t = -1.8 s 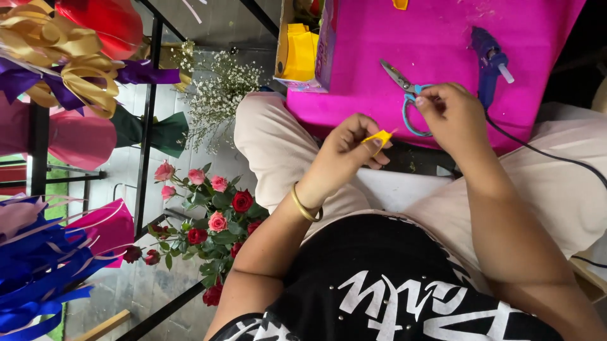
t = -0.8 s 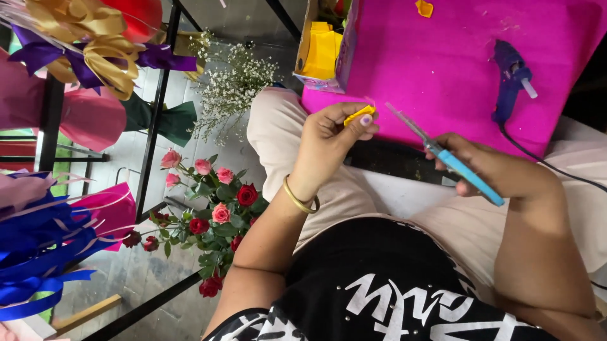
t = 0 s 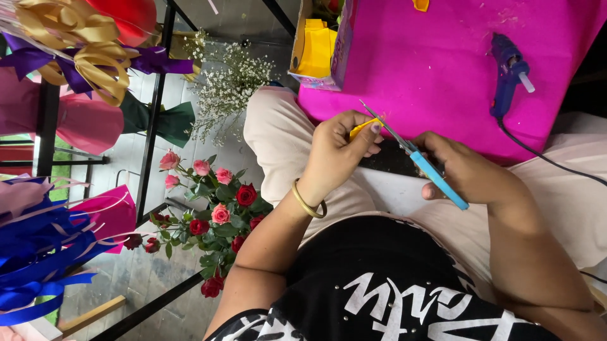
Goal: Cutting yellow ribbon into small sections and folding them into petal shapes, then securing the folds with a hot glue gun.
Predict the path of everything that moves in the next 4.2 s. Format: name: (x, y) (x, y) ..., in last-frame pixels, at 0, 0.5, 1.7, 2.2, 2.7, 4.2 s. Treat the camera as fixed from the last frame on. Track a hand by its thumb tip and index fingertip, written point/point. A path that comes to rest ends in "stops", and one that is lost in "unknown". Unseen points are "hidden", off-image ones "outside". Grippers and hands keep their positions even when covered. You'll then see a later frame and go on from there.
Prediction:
blue-handled scissors: (415, 155) (419, 113) (429, 101) stops
small folded yellow ribbon petal: (365, 127) (375, 122) (402, 142) (390, 115) outside hidden
left hand: (375, 126)/(378, 131) (377, 128)/(386, 119) (395, 147)/(397, 141) (375, 118)/(379, 113) (386, 59)/(381, 60) (404, 142)/(403, 138)
right hand: (419, 196)/(414, 155) (423, 133)/(436, 119) (411, 140)/(421, 151) (432, 116)/(424, 102) (409, 144)/(409, 130) (425, 137)/(412, 110)

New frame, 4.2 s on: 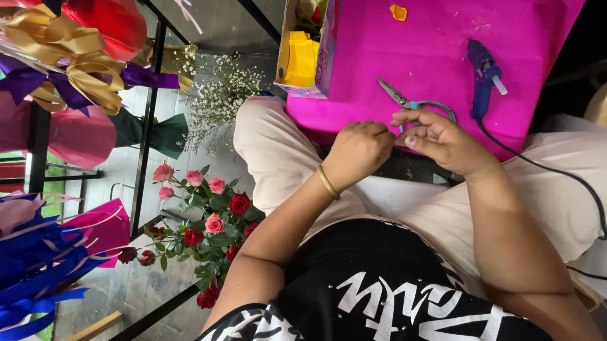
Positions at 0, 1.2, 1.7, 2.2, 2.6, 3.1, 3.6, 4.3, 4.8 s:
left hand: (389, 146)/(387, 142) (357, 139)/(365, 154) (363, 159)/(353, 145) (368, 162)/(359, 142) (373, 162)/(372, 140) (398, 170)/(401, 154) (406, 173)/(408, 157) stops
right hand: (407, 140)/(394, 115) (414, 127)/(406, 116) (408, 126)/(403, 115) (408, 127)/(402, 116) (410, 127)/(406, 118) (413, 173)/(419, 165) (419, 171)/(423, 167) (416, 178)/(426, 170) (427, 172)/(430, 160)

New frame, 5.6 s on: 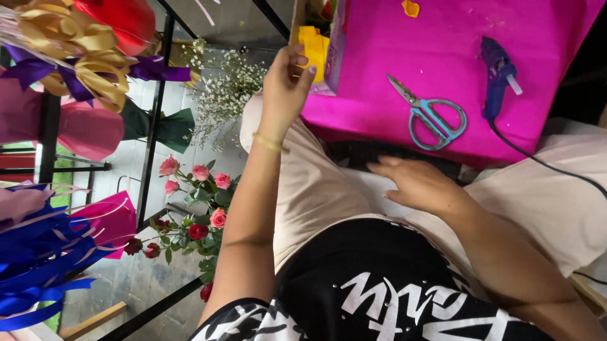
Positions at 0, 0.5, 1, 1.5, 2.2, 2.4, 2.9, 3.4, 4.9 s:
blue-handled scissors: (422, 106) (422, 106) (404, 103) stops
wide yellow ribbon piece: hidden (317, 48) (328, 62) (393, 152) (409, 161) (410, 161) (418, 152) (426, 157) (421, 163)
left hand: (311, 68)/(304, 49) (308, 56)/(305, 48) (327, 60)/(315, 72) (399, 156)/(396, 143) (399, 146)/(401, 157) (405, 147)/(402, 163) (401, 144)/(402, 150) (415, 158)/(417, 157) (410, 148)/(421, 146)
right hand: (389, 197)/(369, 165) (395, 142)/(403, 129) (400, 138)/(408, 98) (395, 146)/(400, 133) (420, 152)/(416, 153) (433, 152)/(416, 152) (457, 192)/(437, 118) (431, 151)/(431, 147) (437, 155)/(417, 145)

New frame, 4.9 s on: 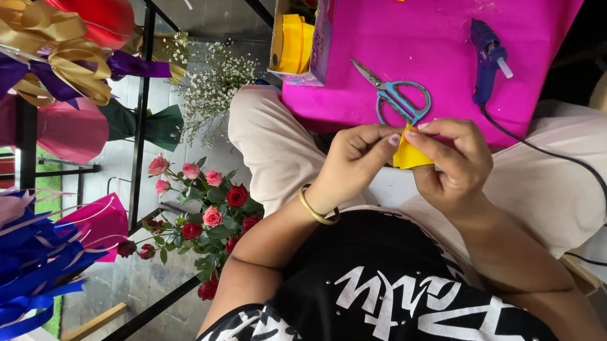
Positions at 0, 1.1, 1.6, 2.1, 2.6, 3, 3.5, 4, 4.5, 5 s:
blue-handled scissors: (387, 88) (387, 88) (387, 88) (387, 88) (387, 88) (387, 88) (387, 88) (368, 107) (210, 331) (212, 340)
wide yellow ribbon piece: (411, 152) (408, 161) (403, 191) (412, 130) (406, 151) (403, 149) (382, 138) (332, 165) (282, 233) (285, 242)
left hand: (399, 136)/(410, 134) (399, 156)/(402, 154) (392, 186)/(381, 187) (393, 144)/(401, 150) (392, 159)/(398, 152) (379, 151)/(388, 150) (363, 142)/(370, 138) (317, 168)/(320, 166) (271, 232)/(273, 234) (274, 239)/(276, 241)
right hand: (428, 142)/(406, 132) (412, 152)/(411, 143) (403, 182)/(398, 174) (425, 144)/(435, 146) (418, 155)/(425, 158) (595, 57)/(581, 57) (448, 104)/(450, 94) (404, 118)/(404, 110) (390, 327)/(380, 207) (386, 325)/(394, 228)

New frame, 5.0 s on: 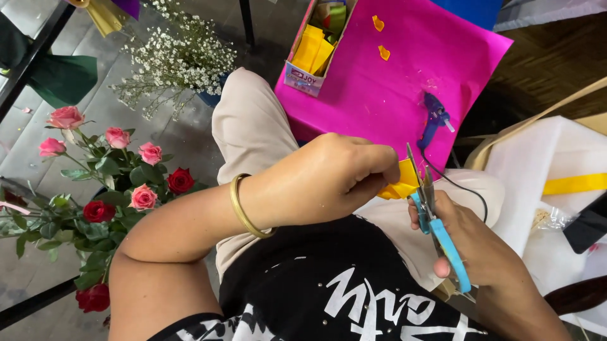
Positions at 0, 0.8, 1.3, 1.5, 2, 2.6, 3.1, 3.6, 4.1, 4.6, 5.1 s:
blue-handled scissors: (432, 220) (429, 219) (438, 216) (431, 221) (427, 222) (436, 208) (361, 128) (377, 119) stops
dark blue hot glue gun: (435, 117) (435, 117) (435, 117) (435, 117) (435, 117) (435, 117) (435, 117) (435, 117) (437, 121) (495, 162) (501, 156)
wide yellow ribbon piece: (402, 181) (401, 180) (398, 176) (400, 181) (401, 188) (399, 180) (366, 150) (402, 136) (414, 134) (418, 127) (429, 130)
left hand: (383, 181)/(390, 181) (382, 179)/(389, 179) (378, 176)/(389, 176) (381, 181)/(390, 178) (382, 186)/(392, 185) (381, 179)/(391, 178) (353, 152)/(361, 149) (388, 135)/(395, 132) (398, 134)/(408, 132) (401, 127)/(409, 128) (417, 130)/(418, 132)
right hand: (441, 266)/(413, 208) (434, 269)/(418, 214) (435, 260)/(434, 221) (442, 269)/(411, 210) (440, 270)/(413, 222) (435, 250)/(423, 217) (359, 145)/(364, 131) (494, 130)/(497, 129) (418, 124)/(430, 136) (452, 183)/(457, 168) (454, 176)/(459, 164)

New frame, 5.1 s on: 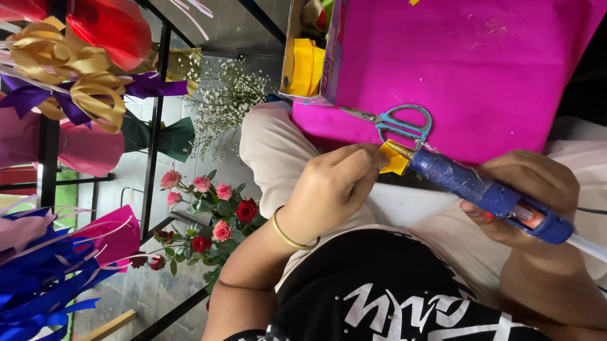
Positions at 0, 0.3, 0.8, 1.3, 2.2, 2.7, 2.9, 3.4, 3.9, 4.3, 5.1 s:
dark blue hot glue gun: (488, 193) (489, 195) (491, 193) (488, 174) (500, 80) stops
wide yellow ribbon piece: (394, 158) (393, 158) (387, 155) (380, 155) (401, 168) (420, 178) (426, 185) (424, 189) (428, 195) (425, 186) (419, 202)
left hand: (375, 163)/(378, 164) (372, 164)/(379, 165) (364, 164)/(374, 161) (354, 159)/(360, 166) (385, 172)/(376, 150) (421, 190)/(420, 165) (418, 183)/(419, 175) (428, 197)/(427, 170) (426, 187)/(425, 183) (395, 183)/(401, 137) (385, 166)/(423, 181)
right hand: (460, 205)/(478, 180) (462, 204)/(480, 181) (462, 199)/(481, 178) (464, 180)/(489, 172) (482, 118)/(566, 53) (439, 177)/(441, 182) (441, 181)/(444, 185) (441, 187)/(444, 194) (432, 212)/(433, 177) (444, 179)/(448, 183) (443, 209)/(438, 197)

